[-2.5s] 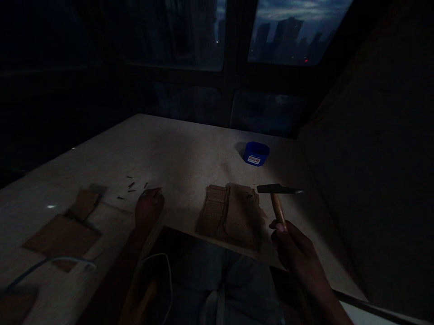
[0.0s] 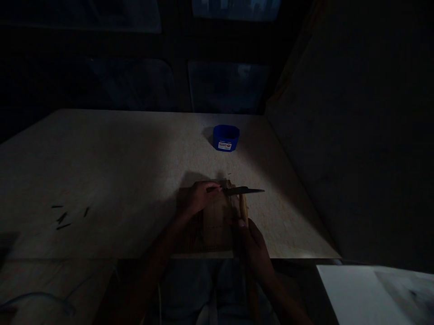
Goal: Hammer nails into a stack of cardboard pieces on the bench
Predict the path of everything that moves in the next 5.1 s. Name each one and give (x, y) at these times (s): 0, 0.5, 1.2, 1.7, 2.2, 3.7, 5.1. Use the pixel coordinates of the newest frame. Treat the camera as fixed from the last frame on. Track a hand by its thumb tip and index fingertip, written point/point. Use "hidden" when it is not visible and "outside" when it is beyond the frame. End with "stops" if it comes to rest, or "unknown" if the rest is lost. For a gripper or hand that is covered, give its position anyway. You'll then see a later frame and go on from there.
wooden-handled hammer: (243, 209) (244, 210) (246, 203) (239, 192) (240, 191) (245, 203) (246, 224)
left hand: (220, 189)/(221, 188) (218, 189)/(223, 189) (219, 191)/(224, 190) (219, 192)/(224, 192) (220, 192)/(224, 192) (218, 193)/(222, 192) (48, 245)/(54, 237)
right hand: (241, 221)/(230, 221) (241, 220)/(229, 221) (245, 212)/(233, 218) (243, 207)/(237, 208) (243, 206)/(237, 205) (246, 218)/(240, 223) (244, 247)/(240, 243)

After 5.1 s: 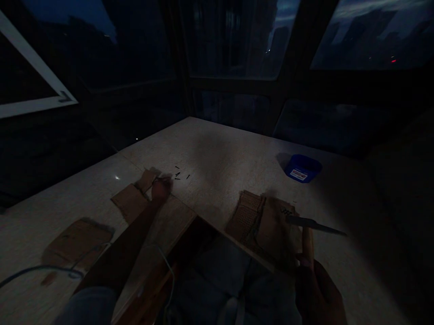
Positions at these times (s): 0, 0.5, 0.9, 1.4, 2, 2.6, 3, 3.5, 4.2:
wooden-handled hammer: (308, 246) (312, 248) (315, 250) (324, 257) (310, 241) (304, 239) stops
small dark nail: (177, 179) (174, 177) (220, 174) (277, 199) (281, 206) stops
left hand: (170, 183)/(172, 181) (175, 177)/(177, 178) (220, 173)/(219, 172) (280, 196)/(277, 197) (277, 206)/(282, 200) (279, 208)/(283, 207) (279, 207)/(282, 207) (277, 207)/(279, 209) (277, 208)/(279, 210)

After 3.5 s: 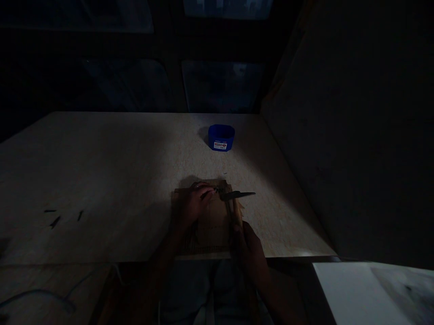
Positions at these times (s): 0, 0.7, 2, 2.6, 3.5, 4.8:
wooden-handled hammer: (237, 212) (237, 212) (228, 196) (233, 193) (239, 207) (249, 209)
left hand: (212, 191)/(215, 191) (212, 192)/(215, 192) (213, 194)/(217, 194) (213, 193)/(217, 193) (217, 192)/(218, 191) (186, 194)/(186, 186)
right hand: (237, 225)/(232, 234) (237, 224)/(233, 233) (232, 209)/(229, 213) (235, 207)/(232, 210) (236, 219)/(229, 222) (247, 219)/(234, 225)

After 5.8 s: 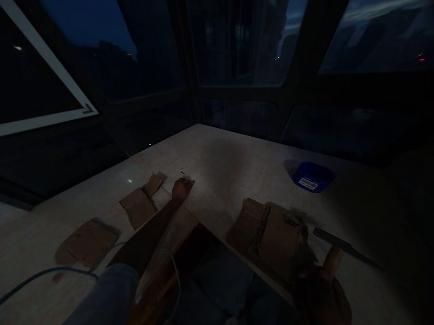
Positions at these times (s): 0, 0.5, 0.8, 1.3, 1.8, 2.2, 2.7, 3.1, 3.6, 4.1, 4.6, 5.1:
wooden-handled hammer: (331, 265) (331, 265) (329, 262) (330, 259) (323, 255) (320, 253) (319, 253) (317, 250) (308, 232) (311, 228) (307, 230) (302, 231)
small dark nail: (193, 182) (210, 179) (225, 176) (278, 203) (286, 216) (284, 215) (284, 216) (283, 216) (284, 217) (285, 216) (284, 217) (283, 219)
right hand: (322, 269)/(307, 275) (320, 268)/(306, 275) (322, 266)/(306, 275) (325, 266)/(305, 273) (316, 264)/(298, 266) (315, 260)/(298, 262) (314, 260)/(297, 263) (314, 259)/(297, 262) (310, 246)/(300, 249) (308, 240)/(302, 247) (305, 241)/(299, 248) (303, 243)/(297, 249)

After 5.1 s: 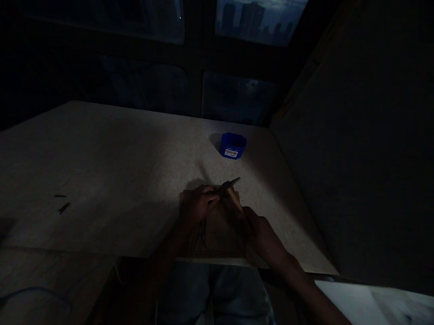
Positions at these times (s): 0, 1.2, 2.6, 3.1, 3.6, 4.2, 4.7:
wooden-handled hammer: (236, 203) (262, 233) hidden hidden (267, 241) (242, 215) (242, 216)
small dark nail: (63, 208) (63, 208) (65, 211) (137, 190) (211, 191) (216, 194) (216, 195)
left hand: (218, 198)/(221, 200) (161, 191)/(165, 183) (75, 209)/(69, 212) (139, 198)/(140, 189) (216, 194)/(210, 192) (214, 194)/(216, 194) (214, 195)/(217, 194)
right hand: (239, 215)/(236, 220) (261, 251)/(251, 255) unknown

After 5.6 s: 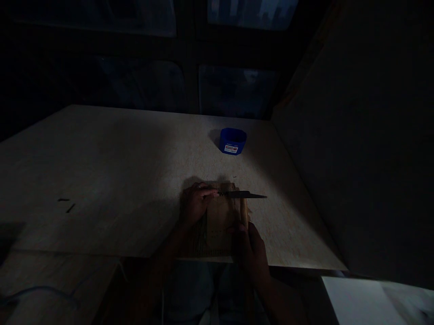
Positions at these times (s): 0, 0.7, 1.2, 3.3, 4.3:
wooden-handled hammer: (244, 213) (242, 199) (236, 198) (252, 215) (261, 222)
small dark nail: (71, 208) (71, 208) (71, 208) hidden (152, 185)
left hand: (216, 194)/(219, 192) (215, 194)/(218, 193) (214, 195)/(218, 195) (91, 215)/(84, 209) (145, 181)/(147, 182)
right hand: (242, 226)/(234, 232) (243, 215)/(236, 218) (237, 213)/(233, 216) (252, 232)/(245, 236) (259, 241)/(253, 241)

